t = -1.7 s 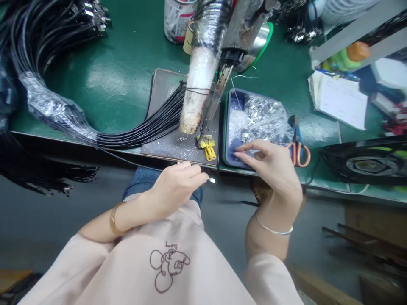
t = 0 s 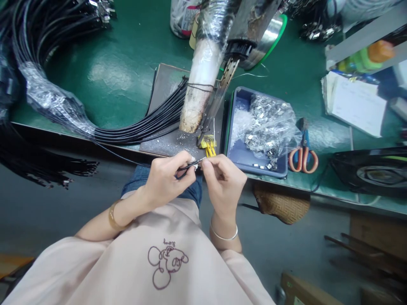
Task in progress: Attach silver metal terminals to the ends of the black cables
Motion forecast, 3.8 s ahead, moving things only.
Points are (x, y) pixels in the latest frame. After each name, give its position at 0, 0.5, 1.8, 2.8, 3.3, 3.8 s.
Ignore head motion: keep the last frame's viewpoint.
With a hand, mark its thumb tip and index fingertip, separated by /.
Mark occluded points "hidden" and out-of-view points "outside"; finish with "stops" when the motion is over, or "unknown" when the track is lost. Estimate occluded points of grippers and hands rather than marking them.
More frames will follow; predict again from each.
silver metal terminal: (200, 164) (197, 163) (199, 154) (199, 164) (197, 151) (199, 147)
left hand: (188, 165)/(189, 172) (188, 165)/(188, 173) (193, 157)/(194, 162) (194, 168)/(196, 173) (192, 155)/(192, 158) (197, 150)/(193, 153)
right hand: (204, 160)/(200, 170) (199, 161)/(197, 171) (202, 160)/(200, 163) (201, 160)/(204, 166) (199, 158)/(198, 165) (201, 152)/(199, 157)

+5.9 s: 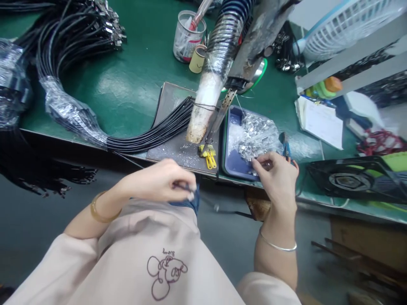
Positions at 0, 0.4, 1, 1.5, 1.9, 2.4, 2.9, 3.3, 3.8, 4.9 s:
single black cable: (132, 162) (130, 171) (137, 166) (136, 168) (136, 167) (136, 166) (135, 165) (133, 169) (133, 167) (137, 161)
silver metal terminal: hidden (221, 173) (204, 165) (206, 170) (203, 171) (202, 174) (203, 178) (198, 166) (202, 163) (205, 154)
left hand: (186, 191)/(187, 198) (198, 166)/(193, 166) (202, 169)/(200, 173) (200, 169)/(199, 180) (204, 171)/(193, 187) (209, 174)/(190, 194) (208, 183)/(199, 184) (198, 169)/(195, 170) (199, 167)/(199, 170) (201, 158)/(201, 161)

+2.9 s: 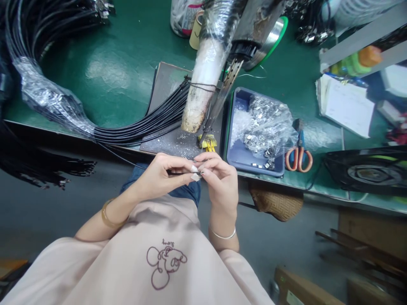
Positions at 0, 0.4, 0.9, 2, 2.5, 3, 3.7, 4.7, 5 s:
silver metal terminal: (199, 172) (194, 158) (199, 155) (201, 146) (202, 147) (199, 148) (198, 147) (202, 155) (208, 176)
left hand: (203, 177)/(195, 178) (193, 162)/(190, 163) (195, 159)/(195, 163) (197, 150)/(197, 152) (196, 151)/(197, 153) (195, 152)/(195, 155) (195, 153)/(196, 154) (200, 172)/(201, 166) (194, 175)/(209, 182)
right hand: (198, 167)/(196, 172) (218, 165)/(216, 161) (205, 164)/(205, 166) (205, 155)/(206, 161) (205, 153)/(205, 160) (202, 157)/(202, 163) (202, 156)/(201, 165) (236, 159)/(231, 164) (235, 142)/(234, 143)

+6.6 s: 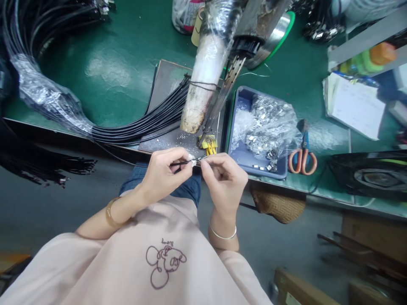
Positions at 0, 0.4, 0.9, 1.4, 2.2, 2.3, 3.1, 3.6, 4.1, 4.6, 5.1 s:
single black cable: hidden hidden hidden hidden hidden hidden (114, 161) (107, 163) (118, 161) (122, 161) (122, 155)
silver metal terminal: (199, 160) (201, 166) (200, 155) (200, 147) hidden hidden hidden hidden hidden hidden hidden
silver metal terminal: hidden hidden hidden hidden hidden hidden hidden (257, 155) (219, 169) (204, 160) (201, 159)
left hand: (188, 163)/(187, 172) (191, 166)/(194, 176) (196, 157)/(193, 161) (195, 149)/(195, 153) (187, 167)/(189, 171) (180, 156)/(184, 158) (177, 229)/(178, 245) (180, 154)/(176, 151) (192, 162)/(191, 163) (196, 160)/(196, 167) (195, 159)/(197, 166)
right hand: (203, 161)/(200, 168) (206, 158)/(208, 173) (204, 162)/(205, 167) (201, 155)/(200, 160) (252, 178)/(250, 183) (275, 177)/(270, 182) unknown

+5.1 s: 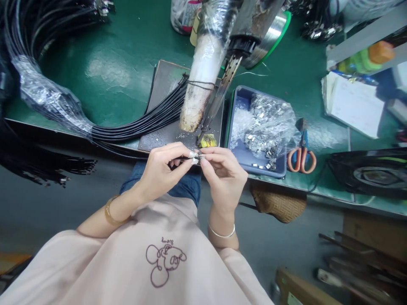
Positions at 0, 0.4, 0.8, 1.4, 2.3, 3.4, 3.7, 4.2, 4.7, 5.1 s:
silver metal terminal: (200, 158) (199, 159) (201, 161) (195, 159) (198, 151) (198, 145) (197, 148) (199, 153) (196, 153) (196, 155)
left hand: (194, 158)/(196, 165) (192, 159)/(194, 168) (192, 163)/(196, 171) (193, 163)/(192, 166) (193, 154)/(194, 157) (194, 147)/(194, 150) (192, 152)/(191, 155) (190, 159)/(192, 163) (189, 157)/(188, 161) (191, 160)/(187, 164)
right hand: (201, 158)/(199, 160) (203, 160)/(198, 160) (206, 164)/(199, 166) (222, 163)/(216, 161) (200, 157)/(200, 161) (201, 154)/(199, 161) (203, 154)/(202, 158) (207, 154)/(204, 158) (200, 156)/(199, 161) (199, 160)/(195, 164)

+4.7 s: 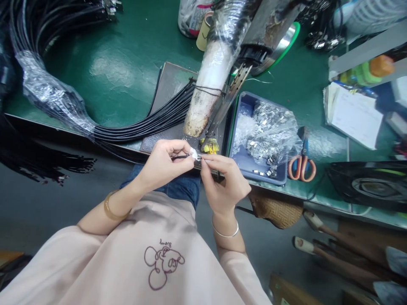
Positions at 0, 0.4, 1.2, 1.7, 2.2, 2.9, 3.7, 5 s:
silver metal terminal: (200, 158) (199, 159) (201, 160) (202, 155) (203, 149) (203, 153) stops
left hand: (193, 162)/(191, 165) (194, 164)/(190, 168) (193, 163)/(193, 167) (195, 159)/(194, 163) (197, 153)/(196, 157) (197, 156)/(196, 160) (196, 161)/(195, 167) (197, 159)/(192, 163)
right hand: (203, 160)/(202, 166) (201, 164)/(198, 168) (212, 162)/(212, 169) (203, 161)/(202, 169) (204, 154)/(203, 160) (205, 158)/(205, 163) stops

